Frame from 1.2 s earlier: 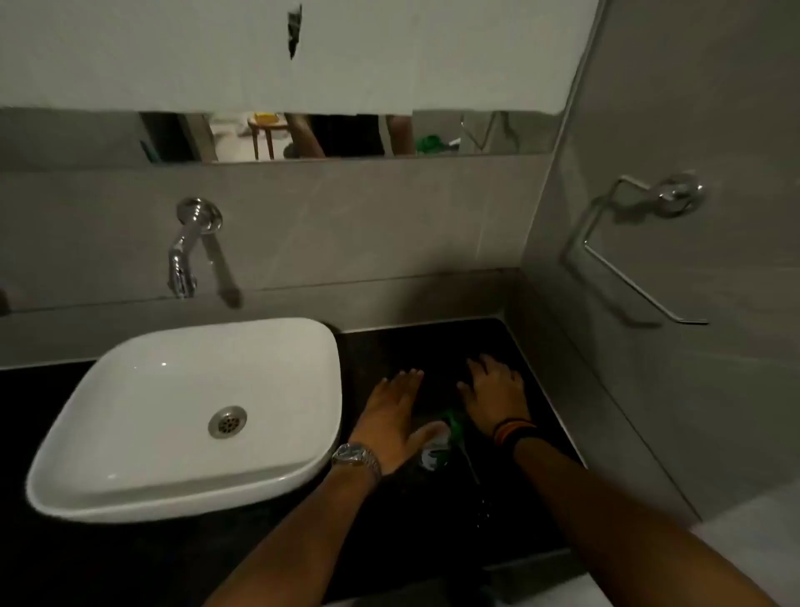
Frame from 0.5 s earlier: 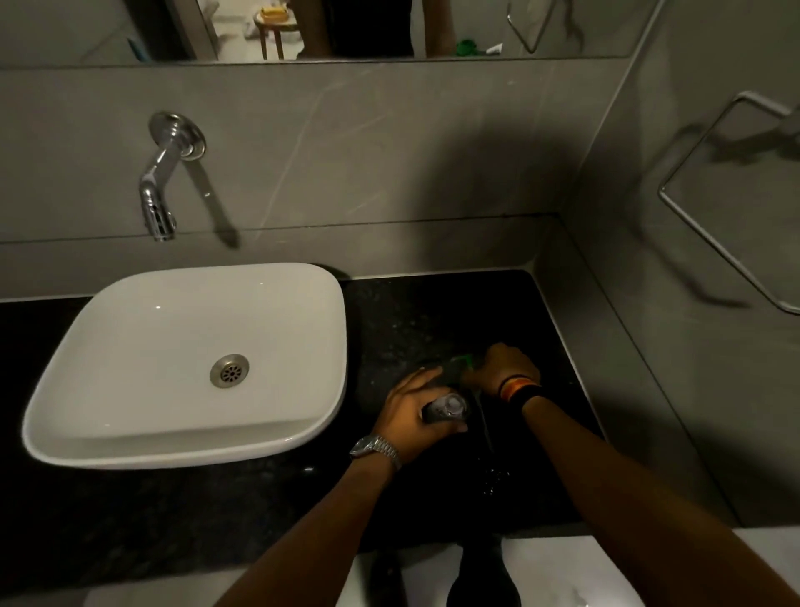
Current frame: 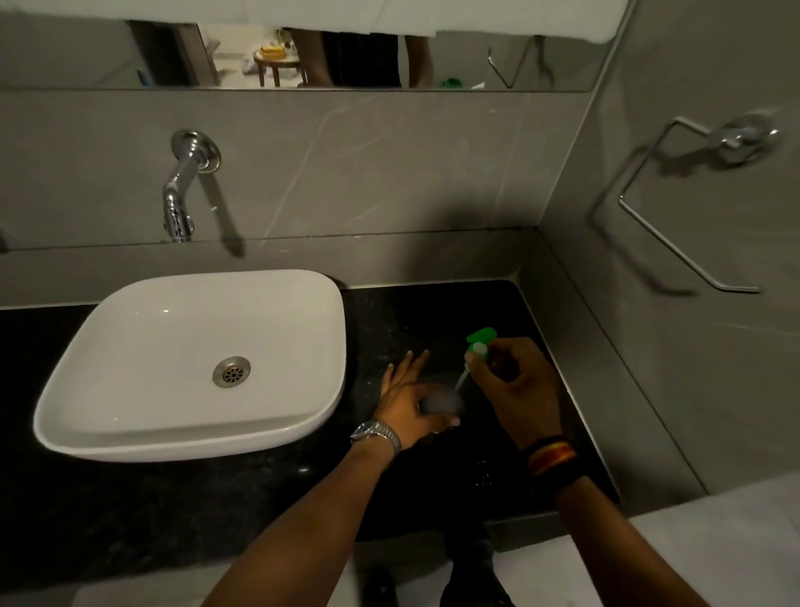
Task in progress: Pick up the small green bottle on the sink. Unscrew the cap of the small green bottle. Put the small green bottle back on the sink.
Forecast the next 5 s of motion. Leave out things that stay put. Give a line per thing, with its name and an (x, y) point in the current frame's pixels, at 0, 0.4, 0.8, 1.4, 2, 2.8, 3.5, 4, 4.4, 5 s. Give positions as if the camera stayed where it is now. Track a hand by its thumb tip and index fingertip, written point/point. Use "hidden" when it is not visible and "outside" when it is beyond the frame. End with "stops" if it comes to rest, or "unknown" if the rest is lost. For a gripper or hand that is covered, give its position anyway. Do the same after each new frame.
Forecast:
green pump cap with tube: (480, 343) (447, 388) (445, 381) (452, 381) (449, 386) (449, 379) (448, 381) (450, 383) stops
right hand: (472, 356)/(483, 350) (444, 405)/(458, 401) (438, 396)/(461, 397) (445, 406)/(453, 386) (433, 399)/(462, 391) (442, 402)/(464, 395) (448, 409)/(439, 387) (444, 404)/(449, 387) (446, 406)/(451, 386) (438, 405)/(463, 399)

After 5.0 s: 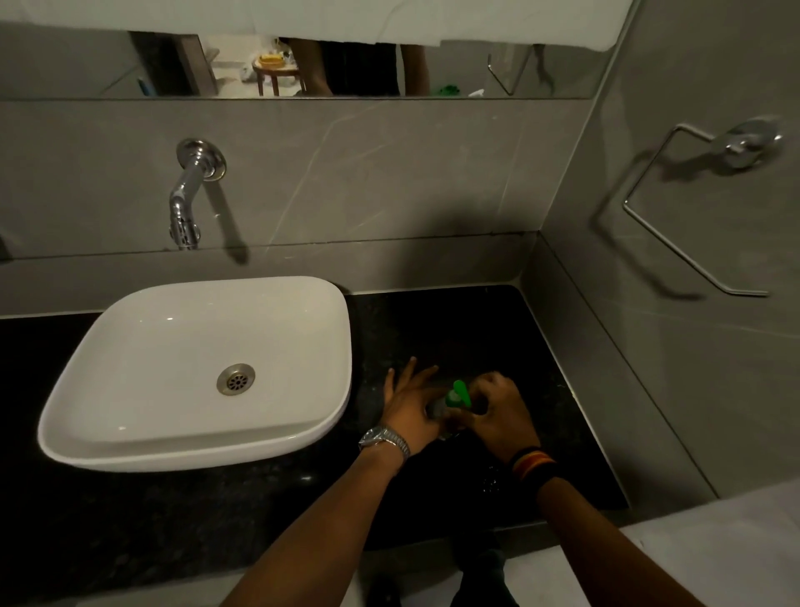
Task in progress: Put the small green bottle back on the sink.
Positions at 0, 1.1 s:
right hand: (445, 411)/(470, 405) (456, 397)/(467, 405)

